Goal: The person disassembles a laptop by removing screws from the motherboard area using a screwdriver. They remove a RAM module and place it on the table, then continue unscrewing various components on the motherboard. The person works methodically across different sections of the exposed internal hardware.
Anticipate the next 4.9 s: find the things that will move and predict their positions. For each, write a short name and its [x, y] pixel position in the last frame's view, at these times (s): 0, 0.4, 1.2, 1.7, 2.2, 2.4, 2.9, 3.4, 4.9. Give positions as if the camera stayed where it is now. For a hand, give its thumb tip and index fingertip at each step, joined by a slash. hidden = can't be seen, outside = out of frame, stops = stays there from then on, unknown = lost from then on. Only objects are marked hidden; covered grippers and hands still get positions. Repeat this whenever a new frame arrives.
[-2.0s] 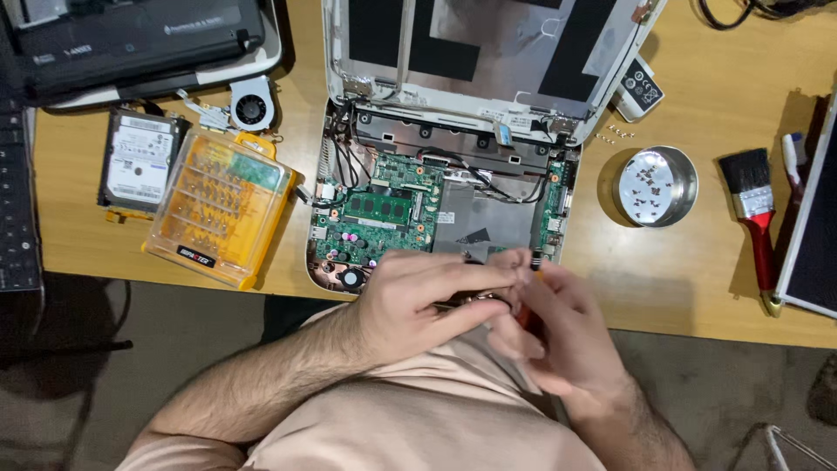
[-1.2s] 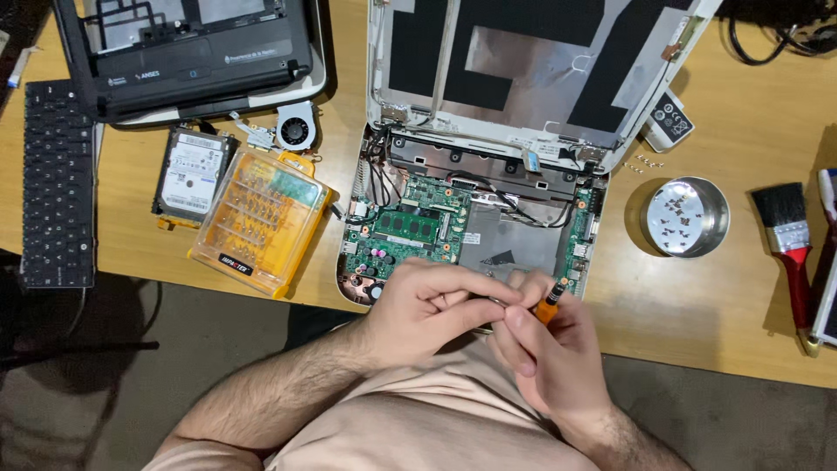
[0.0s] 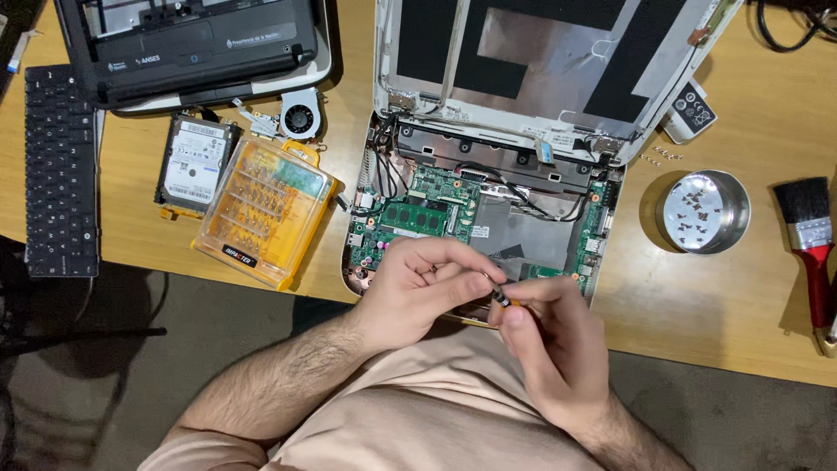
red and orange screwdriver: [518, 311] [519, 315] [521, 312] [484, 312] [446, 313] [450, 326] [442, 297] [414, 204] [317, 212]
yellow screwdriver bit case with clear lid: [265, 212] [265, 212] [265, 212] [265, 212] [265, 212] [265, 212] [265, 212] [276, 206] [219, 222]
small metal screwdriver bit: hidden hidden hidden hidden hidden hidden [382, 291] [357, 212] [278, 232]
left hand: [490, 280]/[500, 276] [489, 284]/[499, 280] [441, 305]/[465, 285] [410, 317]/[421, 237] [391, 295]/[373, 211] [386, 287]/[382, 207] [365, 301]/[372, 293] [321, 248]/[228, 176] [208, 298]/[104, 275]
right hand: [514, 313]/[512, 299] [515, 313]/[511, 301] [514, 309]/[502, 277] [441, 335]/[436, 323] [411, 292]/[405, 284] [404, 286]/[401, 288] [394, 294]/[394, 287] [372, 202]/[370, 206] [278, 224]/[287, 219]

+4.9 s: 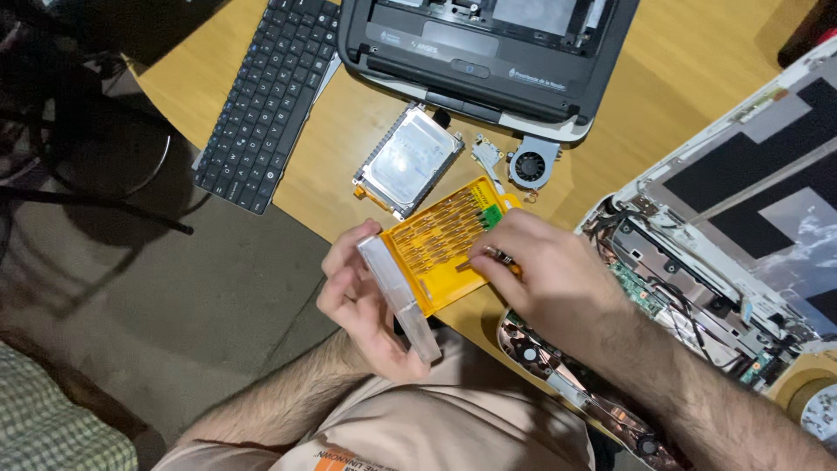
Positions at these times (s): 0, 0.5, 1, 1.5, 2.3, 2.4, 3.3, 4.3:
red and orange screwdriver: [515, 268] [540, 240] [530, 240] [596, 244] [550, 256] [548, 257] hidden [590, 351]
yellow screwdriver bit case with clear lid: [445, 249] [449, 244] [454, 243] [470, 248] [466, 241] [462, 244] [452, 252] [519, 276]
small metal screwdriver bit: [464, 266] [489, 236] [491, 236] hidden hidden hidden hidden hidden
left hand: [427, 328]/[353, 269] [434, 328]/[364, 278] [438, 327]/[377, 274] [489, 298]/[464, 221] [482, 291]/[471, 195] [482, 293]/[467, 196] [482, 296]/[470, 213] [545, 340]/[548, 228]
right hand: [474, 262]/[474, 255] [502, 232]/[508, 231] [501, 236]/[514, 238] [552, 230]/[551, 230] [524, 275]/[528, 247] [530, 274]/[528, 249] [509, 269]/[499, 238] [543, 336]/[536, 295]

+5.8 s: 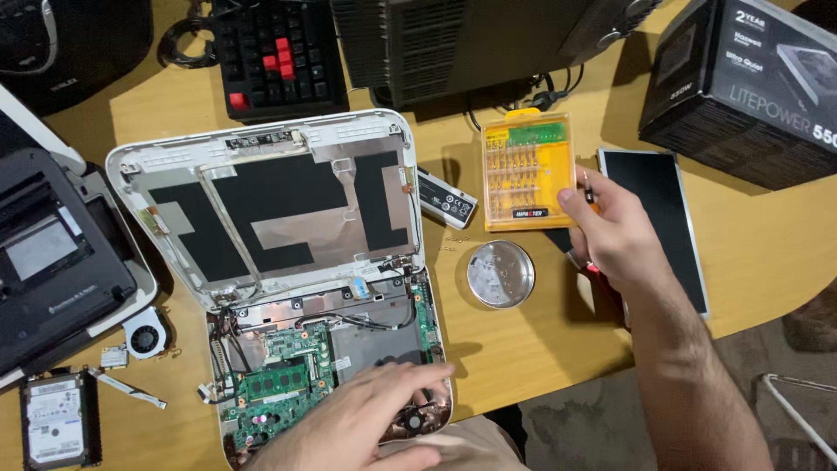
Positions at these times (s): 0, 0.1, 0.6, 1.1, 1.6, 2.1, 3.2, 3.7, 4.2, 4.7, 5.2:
red and orange screwdriver: [590, 199] [584, 198] [580, 197] [483, 349] [469, 369] [479, 350] [431, 275] [371, 365] [370, 362] [367, 366] [375, 331]
small metal screwdriver bit: hidden hidden hidden hidden hidden [424, 347] [412, 318] [332, 394] [331, 391] [329, 396] [329, 349]
left hand: [441, 447]/[458, 368] [438, 451]/[453, 375] [433, 456]/[449, 399] [430, 456]/[442, 403] [311, 425]/[280, 458] [210, 418]/[192, 404] [209, 418]/[201, 402] [221, 411]/[219, 403] [226, 409]/[227, 404] stops
right hand: [565, 190]/[545, 180] [557, 186]/[542, 181] [545, 188]/[560, 172] [464, 342]/[449, 314] [462, 376]/[447, 340] [456, 343]/[460, 342] [425, 265]/[425, 253] [354, 387]/[357, 372] [351, 383]/[361, 371] [351, 392]/[354, 375] [352, 341]/[365, 333]

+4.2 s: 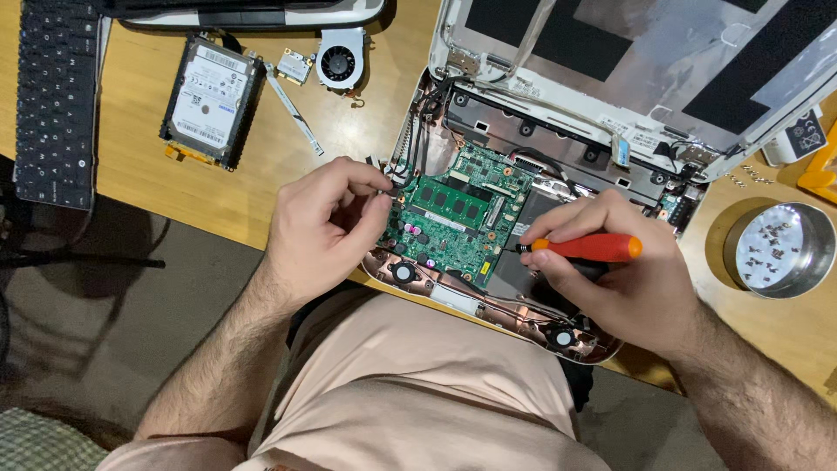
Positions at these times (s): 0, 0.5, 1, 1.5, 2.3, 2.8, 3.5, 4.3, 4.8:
red and orange screwdriver: [582, 247] [578, 249] [619, 216] [611, 217] [617, 216] stops
small metal screwdriver bit: [507, 250] [506, 254] [536, 203] [530, 203] [536, 201] [536, 193] [539, 181] stops
left hand: [381, 197]/[386, 192] [380, 197]/[385, 192] [380, 196]/[385, 193] [380, 196]/[385, 192] [379, 196]/[385, 192] [380, 196]/[385, 192] [380, 196]/[385, 191] [380, 197]/[385, 191] [526, 297]/[513, 194]
right hand: [537, 256]/[563, 250] [534, 265]/[556, 249] [572, 211]/[602, 210] [564, 214]/[595, 216] [570, 211]/[599, 212] [570, 213]/[601, 208] [576, 206]/[607, 203] [566, 204]/[600, 205] [575, 207]/[604, 204]

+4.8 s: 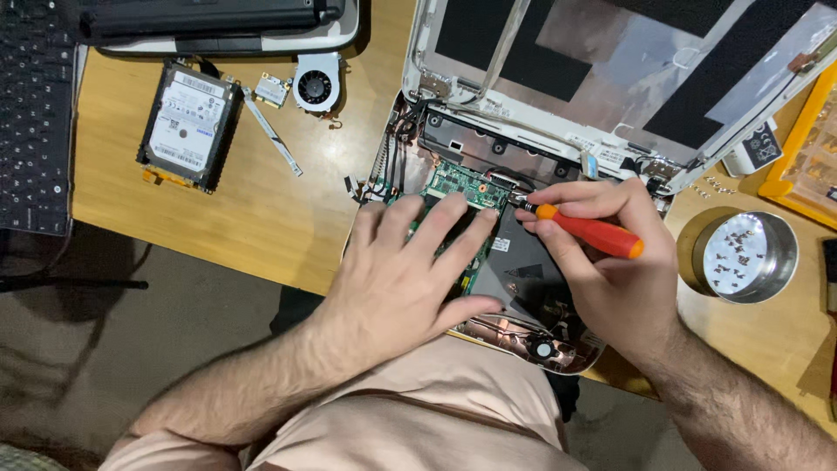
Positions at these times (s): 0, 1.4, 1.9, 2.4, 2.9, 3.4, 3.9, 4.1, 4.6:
red and orange screwdriver: [585, 229] [583, 240] [572, 241] [572, 241] [577, 235] [567, 245] [563, 244] [565, 245] [570, 251]
small metal screwdriver bit: [511, 200] [505, 226] [498, 225] [499, 223] [500, 217] [493, 231] [490, 231] [490, 231] [494, 241]
left hand: [503, 311]/[486, 212] [349, 231]/[357, 223] stops
right hand: [545, 223]/[570, 220] [538, 240]/[565, 228] [530, 236]/[560, 232] [530, 235]/[560, 232] [535, 229]/[564, 228] [526, 244]/[555, 237] [524, 244]/[554, 239] [525, 244]/[554, 237] [526, 250]/[558, 243]

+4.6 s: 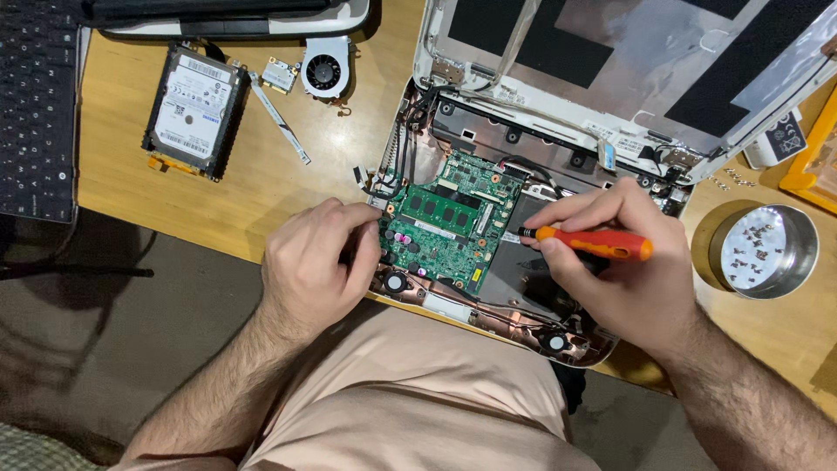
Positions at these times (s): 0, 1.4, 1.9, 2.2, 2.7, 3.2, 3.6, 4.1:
red and orange screwdriver: [591, 242] [574, 252] [633, 238] [685, 222] [557, 295] [526, 284] [512, 279] [496, 297]
small metal screwdriver bit: [511, 230] [496, 257] [580, 286] [638, 306] [473, 292] [466, 277] [460, 272] [457, 279]
left hand: [364, 218]/[374, 215] [370, 223]/[372, 220] [395, 309]/[362, 284] [380, 290]/[344, 264] [421, 264]/[423, 253] [424, 265]/[435, 272] [427, 267]/[429, 268] [429, 270]/[431, 269]
right hand: [544, 240]/[579, 234] [527, 257]/[553, 247] [590, 250]/[589, 270] [640, 225]/[638, 254] [514, 304]/[522, 307] [508, 296]/[514, 295] [486, 285]/[477, 271] [473, 284]/[481, 281]

